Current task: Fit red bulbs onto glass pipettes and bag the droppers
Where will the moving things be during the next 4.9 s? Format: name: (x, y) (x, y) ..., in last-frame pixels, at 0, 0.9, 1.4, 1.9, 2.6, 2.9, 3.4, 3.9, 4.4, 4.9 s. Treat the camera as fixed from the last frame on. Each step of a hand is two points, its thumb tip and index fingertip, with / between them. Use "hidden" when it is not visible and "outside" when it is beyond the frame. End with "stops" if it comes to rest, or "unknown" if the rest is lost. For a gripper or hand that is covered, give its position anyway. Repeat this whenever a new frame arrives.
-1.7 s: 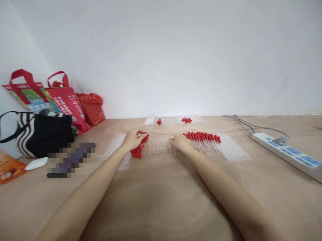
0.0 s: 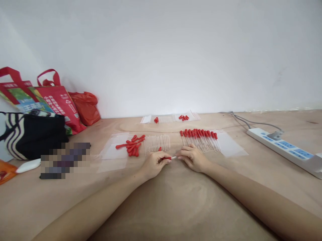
red rubber bulb: (168, 158) (169, 161) (167, 158) (182, 128) hidden hidden hidden hidden hidden hidden
glass pipette: (176, 157) (177, 160) (175, 158) (185, 137) hidden hidden hidden hidden hidden hidden
red rubber bulb: (160, 149) (159, 150) (160, 148) (159, 151) (160, 156) (159, 156) (160, 153) (164, 154) (167, 159) (167, 160)
glass pipette: hidden hidden hidden hidden (170, 142) (168, 141) (181, 146) (174, 153) (175, 159) (176, 160)
left hand: (170, 160)/(173, 160) (172, 163)/(173, 165) (170, 160)/(172, 160) (161, 153)/(159, 150) (160, 158)/(164, 155) (162, 156)/(164, 157) (162, 155)/(164, 153) (165, 154)/(168, 154) (168, 159)/(171, 162) (169, 161)/(171, 162)
right hand: (179, 158)/(177, 159) (178, 160)/(178, 163) (176, 159)/(175, 160) (185, 135)/(186, 136) (170, 139)/(174, 142) (167, 140)/(171, 142) (182, 148)/(183, 150) (179, 156)/(180, 157) (178, 160)/(180, 162) (178, 160)/(180, 163)

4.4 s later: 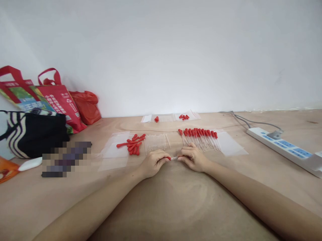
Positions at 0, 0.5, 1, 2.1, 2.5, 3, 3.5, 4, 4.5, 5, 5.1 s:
red rubber bulb: (168, 158) (168, 158) (167, 160) (189, 133) hidden hidden hidden hidden hidden hidden hidden
glass pipette: (176, 158) (176, 158) (175, 160) (191, 141) hidden hidden hidden hidden hidden hidden hidden
red rubber bulb: hidden hidden hidden hidden hidden (143, 135) (142, 127) (167, 154) (167, 154) (168, 157) (168, 157)
glass pipette: hidden hidden hidden hidden hidden (167, 141) (179, 139) (180, 151) (176, 154) (176, 157) (176, 157)
left hand: (168, 158)/(172, 161) (169, 159)/(172, 161) (170, 162)/(171, 163) (164, 156)/(165, 158) (162, 153)/(162, 154) (142, 137)/(144, 136) (143, 131)/(145, 129) (170, 157)/(165, 156) (169, 157)/(172, 155) (169, 159)/(173, 160) (169, 159)/(173, 160)
right hand: (179, 158)/(180, 161) (179, 159)/(180, 162) (175, 160)/(178, 164) (185, 136)/(188, 136) (170, 139)/(172, 139) (169, 141)/(169, 138) (180, 144)/(177, 137) (186, 153)/(182, 152) (181, 156)/(176, 155) (180, 157)/(177, 158) (181, 156)/(177, 158)

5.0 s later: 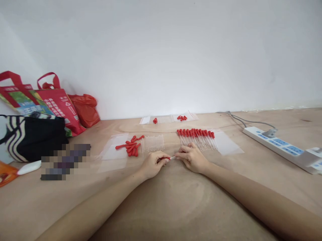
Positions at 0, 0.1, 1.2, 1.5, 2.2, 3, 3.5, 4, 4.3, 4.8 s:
red rubber bulb: (167, 158) (167, 158) (173, 138) (187, 133) hidden hidden hidden hidden hidden hidden
glass pipette: (175, 157) (175, 157) (181, 143) (191, 142) hidden hidden hidden hidden hidden hidden
red rubber bulb: hidden hidden hidden hidden hidden (142, 134) (144, 129) (159, 159) (159, 155) (167, 156)
glass pipette: hidden hidden hidden hidden hidden hidden hidden (168, 139) (171, 143) (176, 155)
left hand: (168, 160)/(171, 160) (168, 159)/(171, 160) (162, 157)/(164, 149) (163, 159)/(166, 160) (156, 150)/(158, 150) (143, 137)/(145, 137) (147, 130)/(147, 128) (161, 161)/(157, 159) (158, 156)/(162, 156) (167, 157)/(170, 159)
right hand: (178, 157)/(175, 159) (178, 157)/(176, 159) (184, 147)/(181, 146) (186, 135)/(187, 135) (171, 138)/(172, 139) (168, 138)/(168, 137) (170, 138)/(172, 137) (171, 137)/(173, 137) (175, 144)/(175, 145) (179, 156)/(178, 159)

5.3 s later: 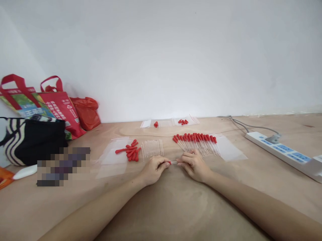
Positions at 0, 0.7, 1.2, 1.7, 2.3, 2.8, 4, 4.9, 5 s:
red rubber bulb: (169, 163) (168, 166) (170, 168) (169, 142) (171, 139) hidden hidden hidden hidden
glass pipette: (175, 163) (175, 165) (176, 168) (177, 148) (174, 147) hidden hidden hidden hidden
red rubber bulb: hidden hidden hidden hidden hidden hidden (149, 142) (162, 155) (163, 155)
glass pipette: hidden hidden hidden hidden hidden hidden (177, 147) (179, 153) (180, 154)
left hand: (169, 163)/(172, 167) (172, 167)/(173, 170) (173, 169)/(174, 171) (160, 158)/(160, 146) (157, 155)/(158, 150) (134, 144)/(135, 143) (149, 143)/(150, 142) (162, 154)/(163, 153) (164, 155)/(165, 154)
right hand: (180, 163)/(177, 164) (179, 164)/(178, 169) (176, 164)/(178, 172) (180, 153)/(178, 154) (173, 145)/(174, 145) (162, 147)/(164, 148) (178, 149)/(176, 147) (189, 158)/(182, 156) (189, 158)/(183, 158)

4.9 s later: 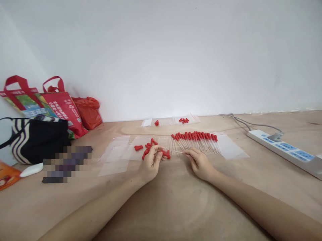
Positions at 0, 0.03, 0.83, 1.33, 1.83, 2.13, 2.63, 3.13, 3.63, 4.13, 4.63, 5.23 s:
red rubber bulb: (162, 153) (163, 153) (167, 158) (168, 164) (169, 166) (171, 169) (167, 161) (170, 165) (167, 167) (169, 154) (186, 136) (188, 135)
glass pipette: (179, 152) (180, 153) (177, 158) (177, 163) (177, 164) (178, 167) (175, 162) (177, 164) (176, 166) (178, 156) (189, 145) (191, 145)
left hand: (162, 153)/(164, 152) (164, 154)/(165, 153) (169, 161)/(172, 157) (171, 166)/(174, 166) (171, 167)/(173, 168) (172, 170)/(175, 170) (169, 163)/(171, 160) (171, 166)/(173, 165) (172, 169)/(173, 168) (165, 160)/(166, 152) (159, 160)/(155, 161) (160, 158)/(157, 157)
right hand: (189, 157)/(182, 155) (190, 157)/(183, 156) (184, 161)/(180, 162) (188, 162)/(179, 163) (185, 164)/(181, 167) (186, 163)/(182, 166) (180, 164)/(180, 172) (185, 165)/(185, 169) (183, 167)/(178, 169) (182, 156)/(182, 159) (184, 140)/(186, 138) (186, 142)/(186, 141)

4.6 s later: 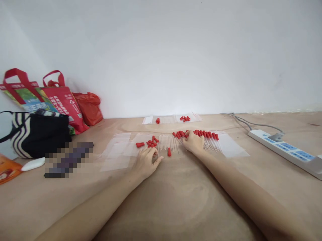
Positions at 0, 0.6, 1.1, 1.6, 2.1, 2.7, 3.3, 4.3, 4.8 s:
glass dropper with red bulb: hidden hidden hidden (185, 137) (173, 153) (173, 156) (171, 155) (188, 137) hidden
left hand: (161, 157)/(157, 158) (161, 155)/(158, 154) (161, 156)/(160, 154) (161, 156)/(160, 154) (170, 157)/(171, 149) (167, 156)/(170, 157) (170, 159)/(171, 150) (159, 152)/(154, 150) (158, 154)/(154, 155)
right hand: (185, 138)/(187, 136) (188, 139)/(187, 139) (178, 138)/(184, 137) (181, 140)/(185, 137) (181, 155)/(177, 154) (184, 156)/(178, 156) (185, 154)/(180, 156) (188, 137)/(187, 135) (167, 150)/(174, 153)

